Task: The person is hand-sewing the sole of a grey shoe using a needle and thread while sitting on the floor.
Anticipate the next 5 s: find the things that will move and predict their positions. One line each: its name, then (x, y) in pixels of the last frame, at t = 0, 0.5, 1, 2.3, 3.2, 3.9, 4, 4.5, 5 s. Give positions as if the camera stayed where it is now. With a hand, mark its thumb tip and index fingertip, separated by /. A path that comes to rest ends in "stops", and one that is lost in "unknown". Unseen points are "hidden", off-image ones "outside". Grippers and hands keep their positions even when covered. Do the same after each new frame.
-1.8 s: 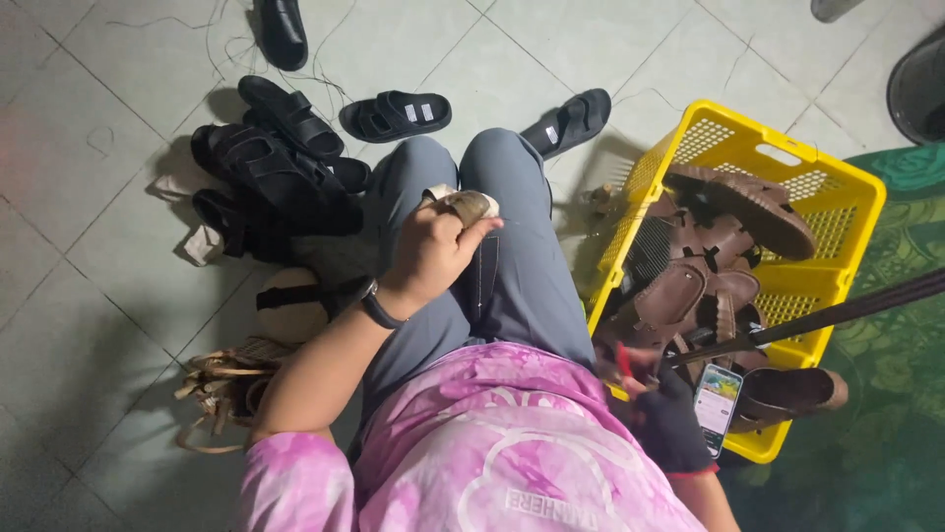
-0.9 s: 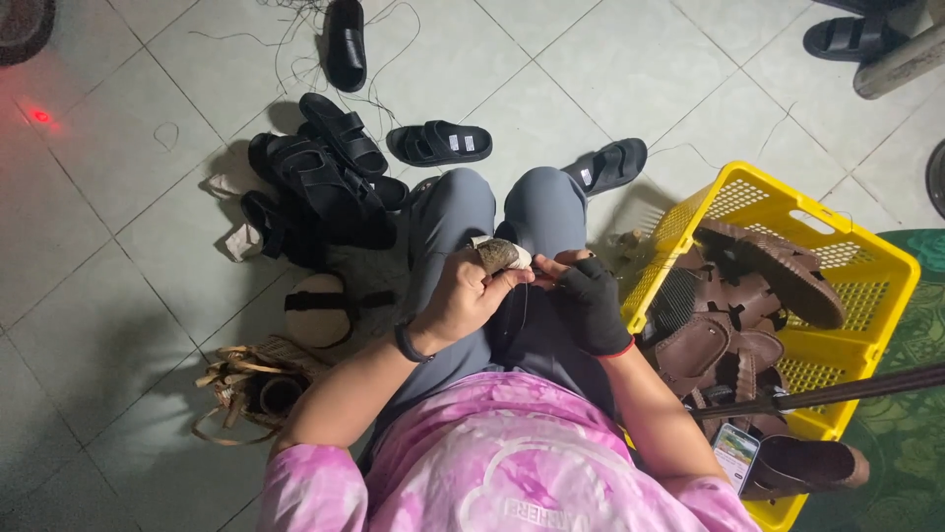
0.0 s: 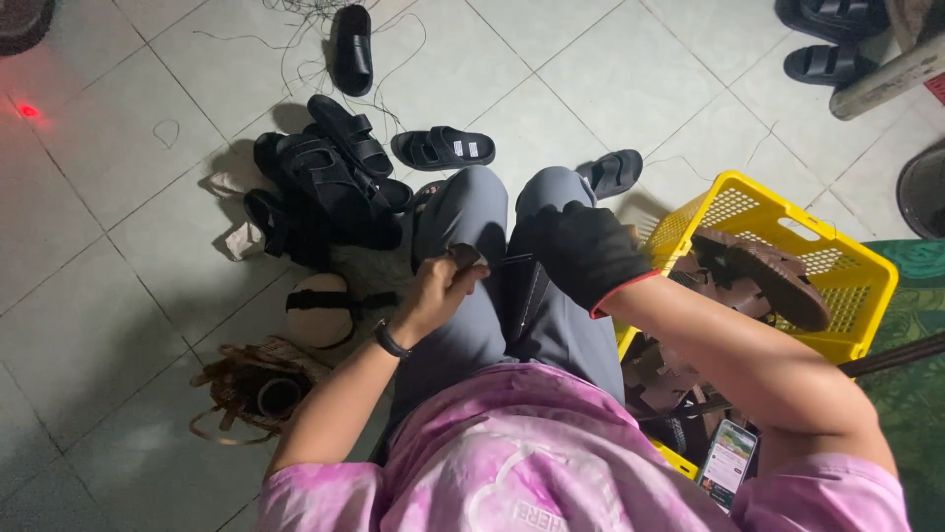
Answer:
dark grey strap sandal: (520, 290) (520, 290) (532, 271) (531, 235) stops
wooden-handled sewing awl: hidden hidden hidden (577, 243) (577, 312) (555, 312) (558, 310) (569, 320) (569, 320)
red thread snips: (523, 259) (557, 326) (584, 378) stops
left hand: (485, 269)/(471, 293) (407, 253)/(393, 211) (552, 290)/(539, 199) (544, 329)/(516, 255) (542, 336)/(523, 258) (539, 337)/(526, 260) (542, 337)/(529, 261) (502, 283)/(495, 239) (491, 260)/(487, 242)
right hand: (539, 247)/(545, 239) (574, 338)/(573, 317) (612, 328)/(607, 312) (549, 267)/(564, 247) (572, 324)/(547, 300) (545, 327)/(547, 302) (555, 328)/(553, 303) (667, 253)/(674, 249) (655, 261)/(658, 257)

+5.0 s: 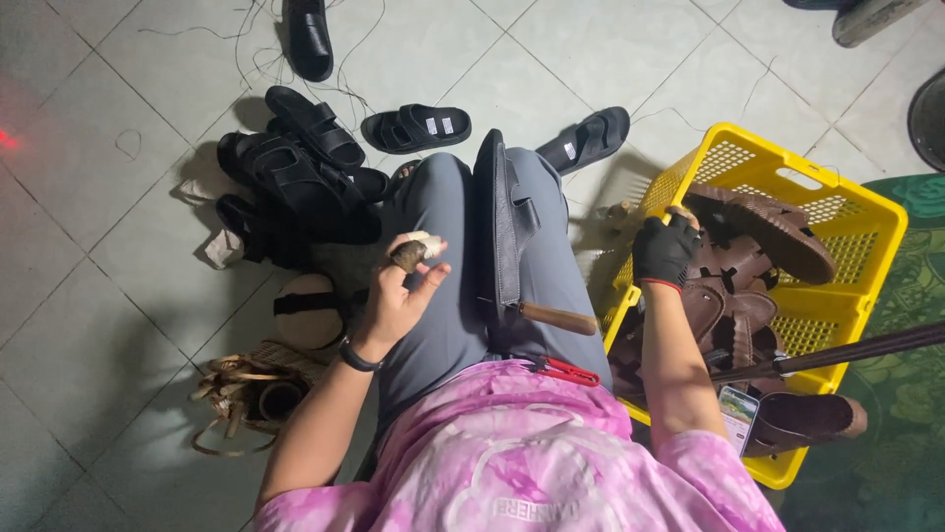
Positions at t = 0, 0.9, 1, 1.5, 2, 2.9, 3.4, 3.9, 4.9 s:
long sewing thread: hidden (609, 190) (598, 218) (375, 227) (309, 255) (452, 243) (483, 270) (498, 267) (485, 304)
left hand: (449, 266)/(444, 247) (615, 227)/(606, 212) (592, 233)/(582, 224) outside/(14, 208) (60, 291)/(23, 297) (307, 248)/(322, 250) (461, 281)/(445, 248) (469, 297)/(474, 297) (477, 308)/(477, 285)
right hand: (644, 228)/(647, 224) (617, 200)/(630, 146) (629, 221)/(643, 149) (632, 259)/(629, 239) (563, 243)/(567, 224) (574, 248)/(564, 242) (515, 266)/(506, 256) (526, 246)/(519, 246) (570, 292)/(562, 251)

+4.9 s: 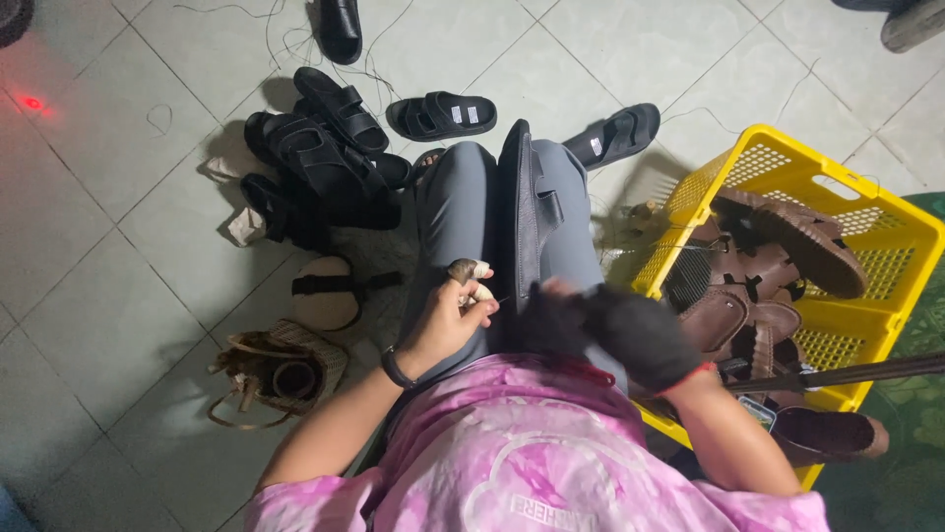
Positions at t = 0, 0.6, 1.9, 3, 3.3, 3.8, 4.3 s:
wooden-handled sewing awl: (569, 303) (566, 301) (555, 302) (602, 302) (571, 308) (568, 318) (584, 289)
long sewing thread: (502, 300) hidden hidden (531, 297) (533, 299) (537, 302) hidden
left hand: (493, 303)/(495, 280) (539, 327)/(507, 237) (531, 319)/(512, 252) (519, 297)/(514, 284) (505, 315)/(509, 287) (525, 305)/(508, 306) (538, 320)/(524, 309)
right hand: (589, 294)/(585, 252) (564, 316)/(562, 295) (547, 317)/(537, 292) (607, 339)/(584, 300) (556, 325)/(552, 299) (538, 327)/(544, 328) (541, 302)/(543, 276)

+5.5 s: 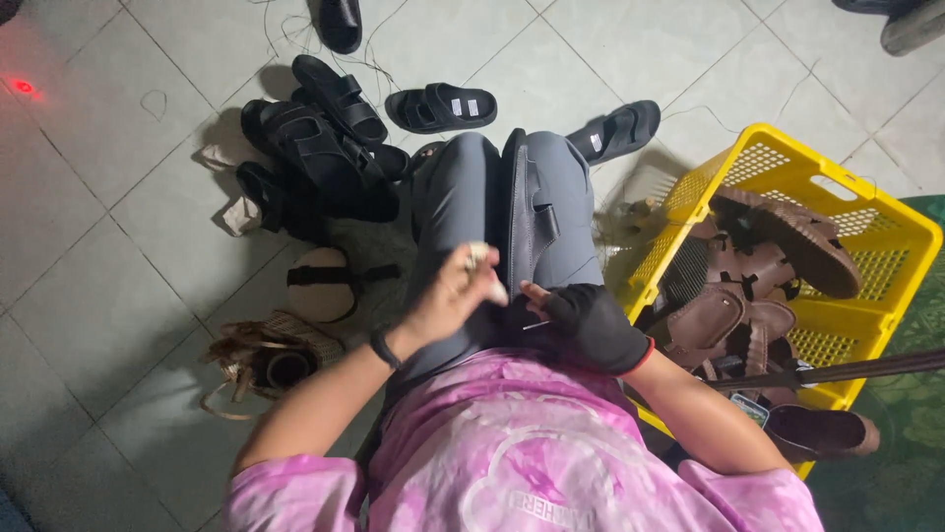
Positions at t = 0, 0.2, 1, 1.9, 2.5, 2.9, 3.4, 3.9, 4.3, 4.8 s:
wooden-handled sewing awl: (549, 322) (539, 313) (553, 298) (549, 304) (545, 299) (580, 296) (553, 304) (550, 309) (548, 313) (546, 300)
long sewing thread: (502, 296) (495, 266) hidden hidden (509, 291) (535, 293) (523, 303) (573, 280) (502, 283) (497, 258)
left hand: (495, 281)/(501, 299) (476, 208)/(508, 223) (518, 332)/(504, 252) (521, 318)/(506, 266) (505, 299)/(503, 285) (503, 307)/(507, 286) (515, 311)/(506, 317) (499, 320)/(468, 309) (487, 263)/(495, 242) (484, 171)/(489, 196)
right hand: (525, 338)/(526, 284) (520, 312)/(517, 272) (543, 316)/(529, 289) (542, 324)/(533, 292) (546, 313)/(532, 288) (590, 325)/(572, 303) (556, 316)/(548, 301) (762, 193)/(758, 189) (537, 325)/(539, 287) (533, 316)/(533, 276)

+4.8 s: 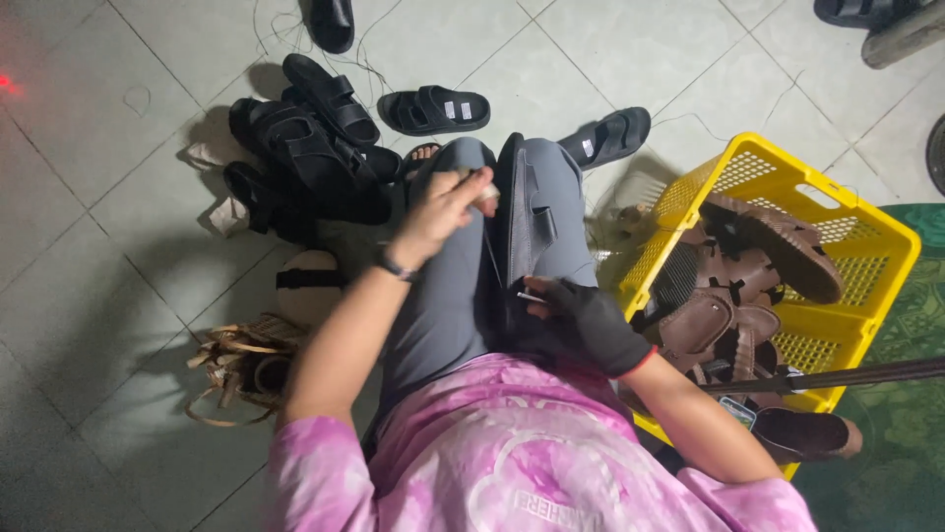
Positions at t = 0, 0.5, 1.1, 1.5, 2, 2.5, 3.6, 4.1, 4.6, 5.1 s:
wooden-handled sewing awl: (543, 301) (554, 297) (547, 300) (540, 295) (556, 299) (589, 301) (543, 315) (545, 320) (547, 324) (545, 297)
long sewing thread: (495, 259) (498, 270) (503, 284) (506, 294) (507, 290) (552, 294) (520, 312) (511, 302) (501, 292) (489, 266)
left hand: (483, 170)/(488, 197) (514, 320)/(501, 250) (519, 317)/(508, 253) (500, 303)/(498, 301) (500, 287)/(499, 274) (534, 317)/(523, 269) (515, 325)/(505, 322) (509, 343)/(495, 321) (484, 267)/(493, 269) (459, 146)/(461, 170)
right hand: (530, 317)/(531, 277) (546, 310)/(525, 283) (535, 317)/(538, 295) (539, 313)/(538, 294) (564, 322)/(531, 287) (608, 326)/(579, 290) (544, 332)/(548, 315) (702, 220)/(720, 216) (535, 345)/(540, 292) (535, 314)/(532, 272)

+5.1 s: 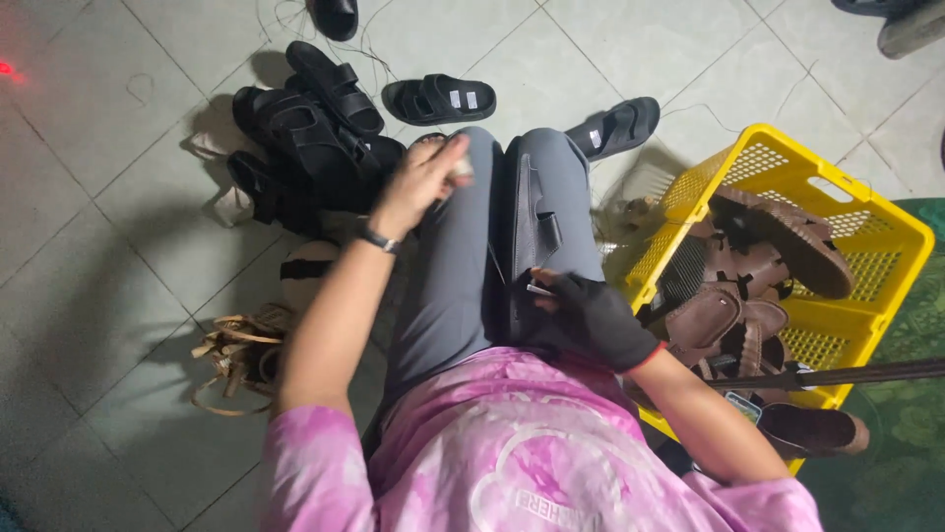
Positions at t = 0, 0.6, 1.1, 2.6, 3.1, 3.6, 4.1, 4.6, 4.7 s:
long sewing thread: (495, 263) hidden hidden (530, 302) (529, 302) (569, 276) (499, 253) (489, 256) hidden
left hand: (465, 142)/(467, 166) (519, 324)/(507, 256) (523, 323)/(512, 259) (520, 309)/(513, 314) (525, 318)/(514, 321) (519, 323)/(489, 292) (481, 211)/(498, 214) (440, 157)/(430, 150) (443, 183)/(438, 153)
right hand: (541, 312)/(538, 269) (551, 312)/(530, 287) (565, 315)/(540, 289) (557, 329)/(560, 317) (573, 313)/(572, 296) (679, 242)/(689, 242) (537, 313)/(536, 268) (548, 307)/(540, 268) (555, 308)/(541, 273)

